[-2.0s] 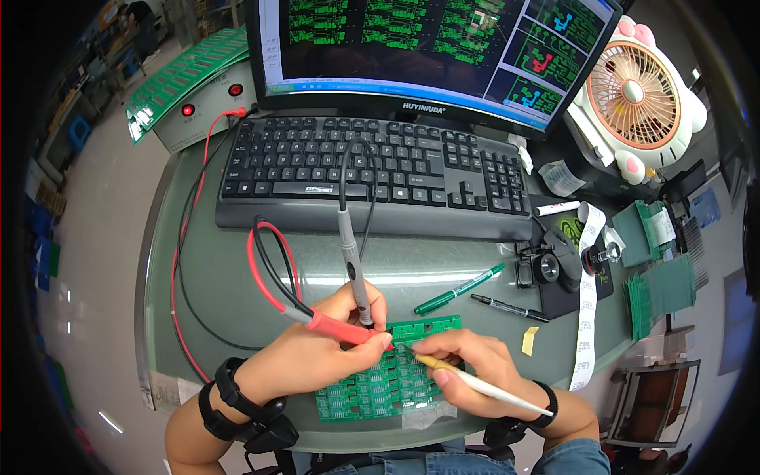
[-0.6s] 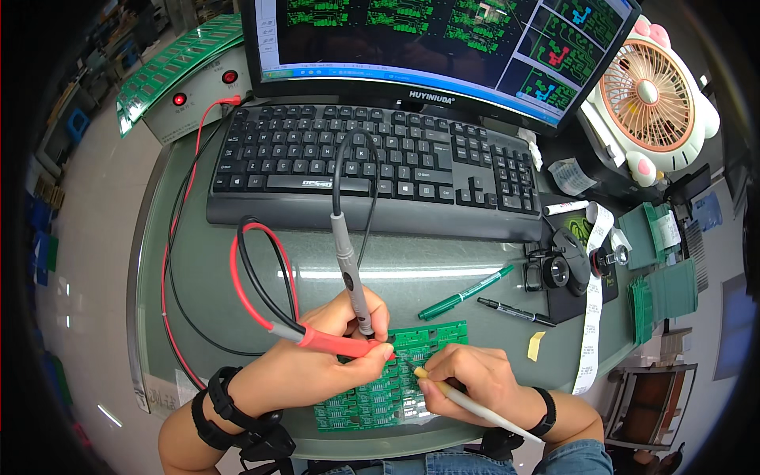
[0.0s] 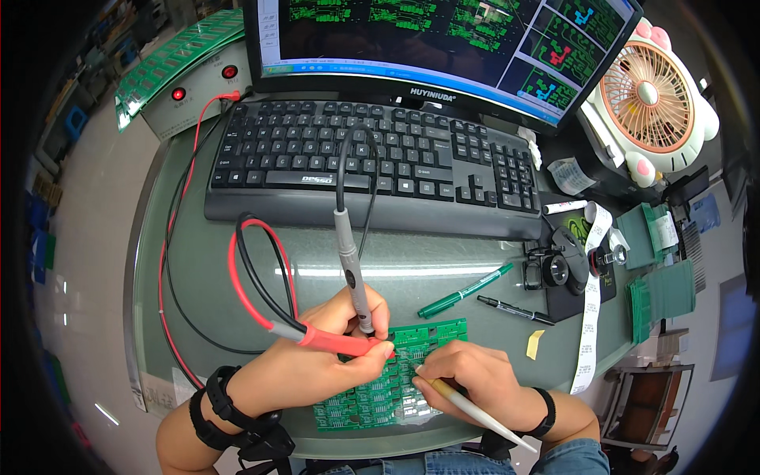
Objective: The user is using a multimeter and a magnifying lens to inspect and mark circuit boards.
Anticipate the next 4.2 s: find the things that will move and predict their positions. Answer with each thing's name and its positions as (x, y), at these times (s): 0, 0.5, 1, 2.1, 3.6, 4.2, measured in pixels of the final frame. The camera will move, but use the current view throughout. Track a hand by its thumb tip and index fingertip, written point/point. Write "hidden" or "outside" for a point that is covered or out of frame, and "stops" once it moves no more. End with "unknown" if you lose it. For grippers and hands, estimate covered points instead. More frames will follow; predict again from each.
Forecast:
red multimeter probe: (337, 343) (338, 343) (339, 343) (338, 344) (288, 376) (367, 449)
grey multimeter probe: (353, 273) (354, 273) (355, 274) (353, 272) (307, 366) (392, 439)
craft knife with cream handle: (474, 410) (469, 416) (468, 416) (467, 416) (432, 371) (466, 443)
green circuit board panel: (382, 387) (382, 387) (382, 387) (382, 387) (387, 388) (508, 451)
right hand: (419, 381)/(433, 375) (415, 379)/(435, 377) (415, 379)/(435, 377) (413, 377)/(433, 376) (407, 333)/(400, 329) (430, 462)/(474, 401)

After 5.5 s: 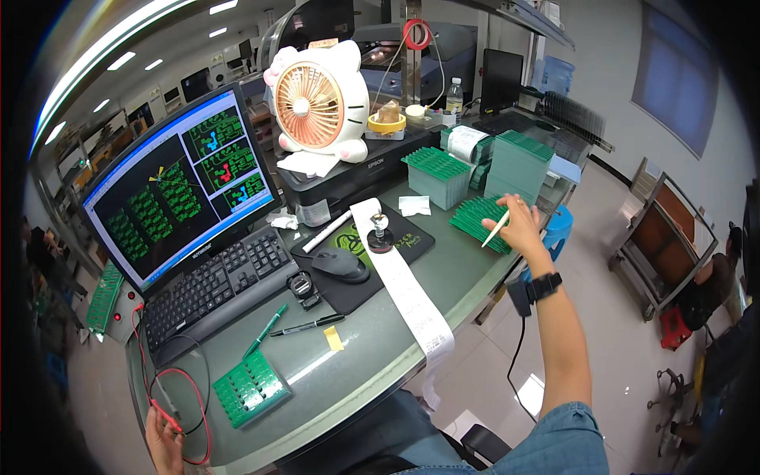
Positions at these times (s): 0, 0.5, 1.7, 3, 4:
red multimeter probe: (167, 419) (171, 418) (171, 418) hidden (127, 382)
grey multimeter probe: (171, 410) (175, 403) (175, 403) (175, 403) (115, 365)
craft knife with cream handle: (496, 228) (466, 348) (472, 299) (490, 284) (488, 295)
left hand: (150, 413)/(156, 410) (357, 420)/(358, 383) (424, 376)/(418, 338) (184, 407)/(161, 403) (101, 350)/(114, 363)
right hand: (489, 223)/(505, 202) (435, 340)/(434, 327) (432, 302)/(443, 299) (451, 284)/(458, 284) (435, 292)/(444, 290)

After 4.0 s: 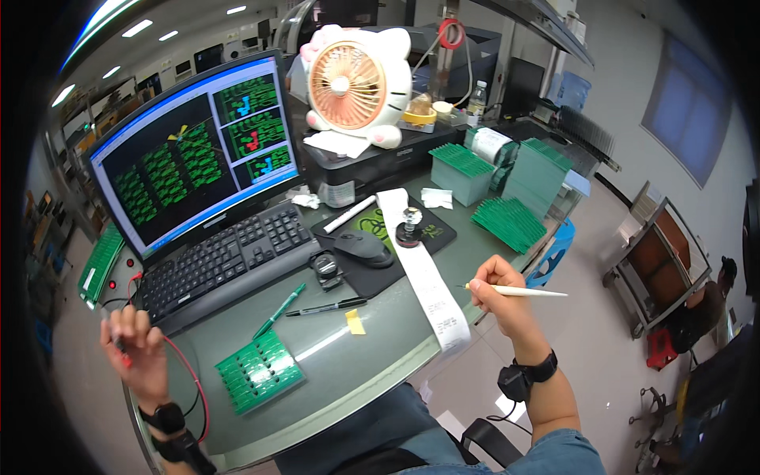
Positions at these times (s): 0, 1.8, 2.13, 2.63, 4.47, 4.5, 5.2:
red multimeter probe: (123, 354) (160, 338) (160, 339) (157, 336) (137, 349) (134, 355) (158, 369)
grey multimeter probe: (118, 336) (154, 330) (156, 331) (149, 329) (156, 342) (164, 343) (221, 350)
craft knife with cream handle: (520, 291) (319, 223) (328, 223) (279, 382) (281, 357) (271, 358) (252, 329)
green circuit board panel: (259, 373) (259, 373) (259, 373) (262, 378) (251, 392) stops
left hand: (98, 316)/(113, 331) (192, 317)/(198, 310) (196, 315)/(202, 309) (179, 310)/(193, 309) (176, 325)/(197, 353) (189, 334)/(207, 365) (209, 375)/(225, 389)
right hand: (471, 283)/(479, 282) (303, 215)/(313, 214) (314, 219)/(323, 216) (272, 399)/(248, 360) (261, 380)/(249, 348) (241, 372)/(235, 342) (221, 347)/(228, 348)

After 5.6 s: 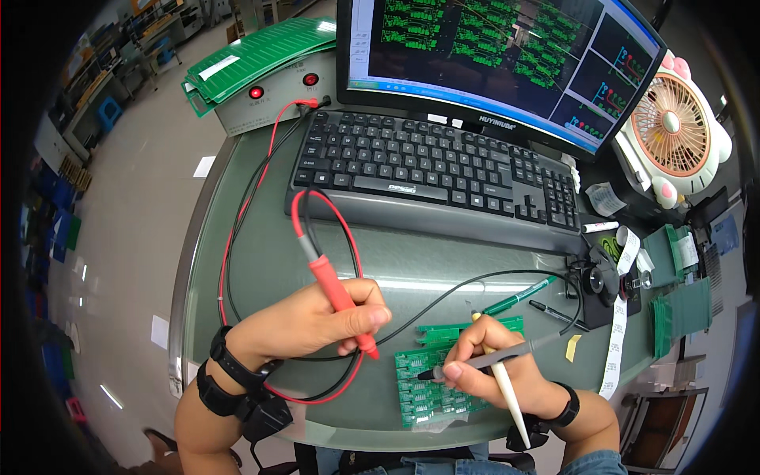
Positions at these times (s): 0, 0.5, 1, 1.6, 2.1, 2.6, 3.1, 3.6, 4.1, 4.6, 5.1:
red multimeter probe: (342, 304) (349, 313) (353, 319) (354, 321) (353, 325) (364, 342) (345, 309) (350, 336) (341, 364) (341, 378) (299, 410)
grey multimeter probe: (477, 362) (476, 359) (474, 361) (475, 363) (482, 363) (456, 342) (336, 275) (330, 290) (319, 311) (337, 347) (295, 381)
craft knife with cream handle: (503, 382) (498, 381) (494, 384) (495, 386) (503, 386) (475, 382) (466, 397) (612, 298) (603, 308) (596, 337) (587, 327)
green circuit board panel: (451, 385) (451, 385) (451, 385) (451, 385) (451, 385) (451, 385) (461, 378) (475, 378) stops
black folding magnifier: (587, 281) (587, 281) (587, 281) (587, 281) (587, 281) (587, 281) (587, 281) (586, 278) (574, 287) (554, 320) (535, 290)
left hand: (386, 313)/(368, 333) (391, 349)/(378, 324) (392, 355)/(381, 331) (392, 355)/(379, 333) (390, 358)/(378, 336) (399, 384)/(431, 331) (383, 330)/(377, 314) (358, 300)/(378, 342) (353, 333)/(392, 385) (361, 373)/(415, 394) (331, 416)/(388, 433)
right hand: (441, 371)/(460, 360) (438, 369)/(456, 357) (434, 375)/(452, 359) (435, 374)/(456, 359) (442, 370)/(466, 366) (416, 374)/(437, 343) (442, 420)/(447, 380) (610, 268)/(609, 260) (592, 285)/(598, 275) (570, 313)/(579, 305) (552, 285)/(562, 282)

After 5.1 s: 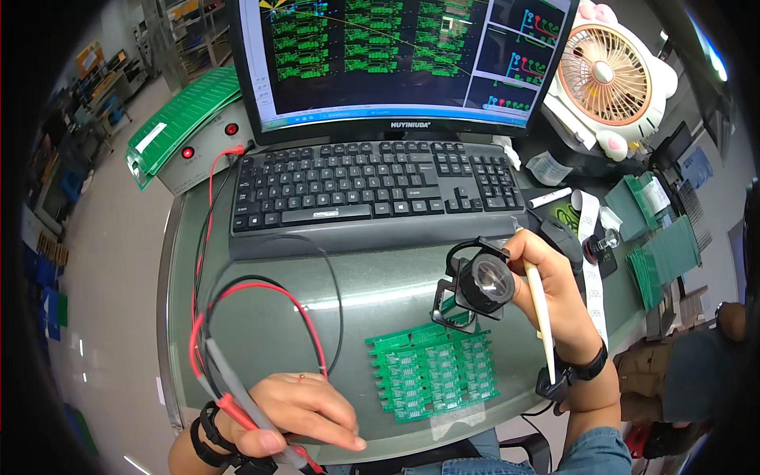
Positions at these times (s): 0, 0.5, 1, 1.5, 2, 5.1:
red multimeter probe: (260, 435) (303, 451) hidden hidden hidden hidden
grey multimeter probe: (252, 410) (309, 438) hidden hidden hidden hidden
craft knife with cream handle: (540, 311) (467, 369) (452, 360) (451, 356) (438, 359) (412, 404)
black folding magnifier: (477, 285) (407, 378) (387, 384) (394, 375) (391, 373) hidden
left hand: (278, 436)/(353, 447) (353, 458)/(399, 444) (363, 450)/(381, 431) (363, 454)/(371, 437) (363, 454)/(374, 441) unknown
right hand: (490, 278)/(504, 271) (428, 365)/(432, 349) (430, 373)/(418, 360) (425, 361)/(430, 356) (421, 359)/(445, 358) (422, 413)/(427, 401)

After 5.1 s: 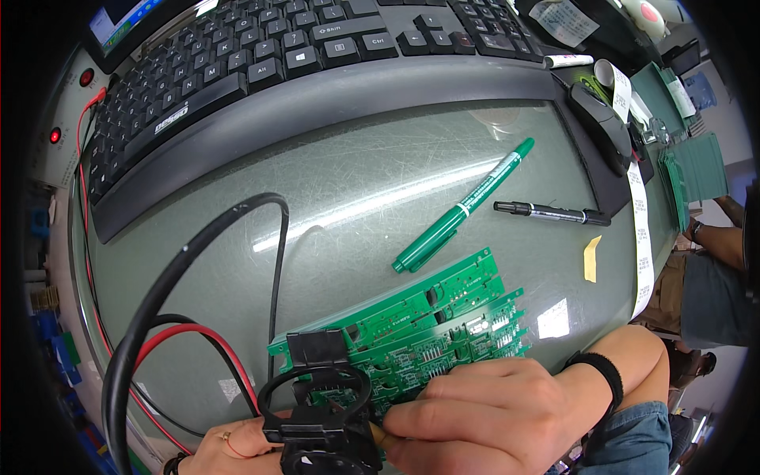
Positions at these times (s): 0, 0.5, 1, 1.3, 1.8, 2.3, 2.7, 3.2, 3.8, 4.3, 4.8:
red multimeter probe: hidden hidden hidden hidden hidden hidden hidden outside (169, 454) (316, 471) (159, 387)
grey multimeter probe: hidden hidden hidden hidden hidden hidden hidden (258, 464) (159, 433) outside (476, 326)
craft knife with cream handle: (382, 437) (379, 438) (380, 442) (378, 439) (378, 438) (375, 436) (450, 474) (521, 449) (616, 156) outside (582, 310)
black folding magnifier: hidden hidden (324, 424) (322, 421) (322, 423) (322, 421) (329, 417) (329, 420) (593, 149) (566, 157) (566, 157)
right hand: (402, 445)/(406, 435) (399, 445)/(410, 440) (399, 447)/(409, 444) (396, 445)/(410, 440) (408, 455)/(408, 450) (408, 454)/(404, 451) (413, 448)/(425, 446) outside/(437, 458) (566, 178)/(606, 130) outside/(310, 467) (464, 351)/(450, 317)

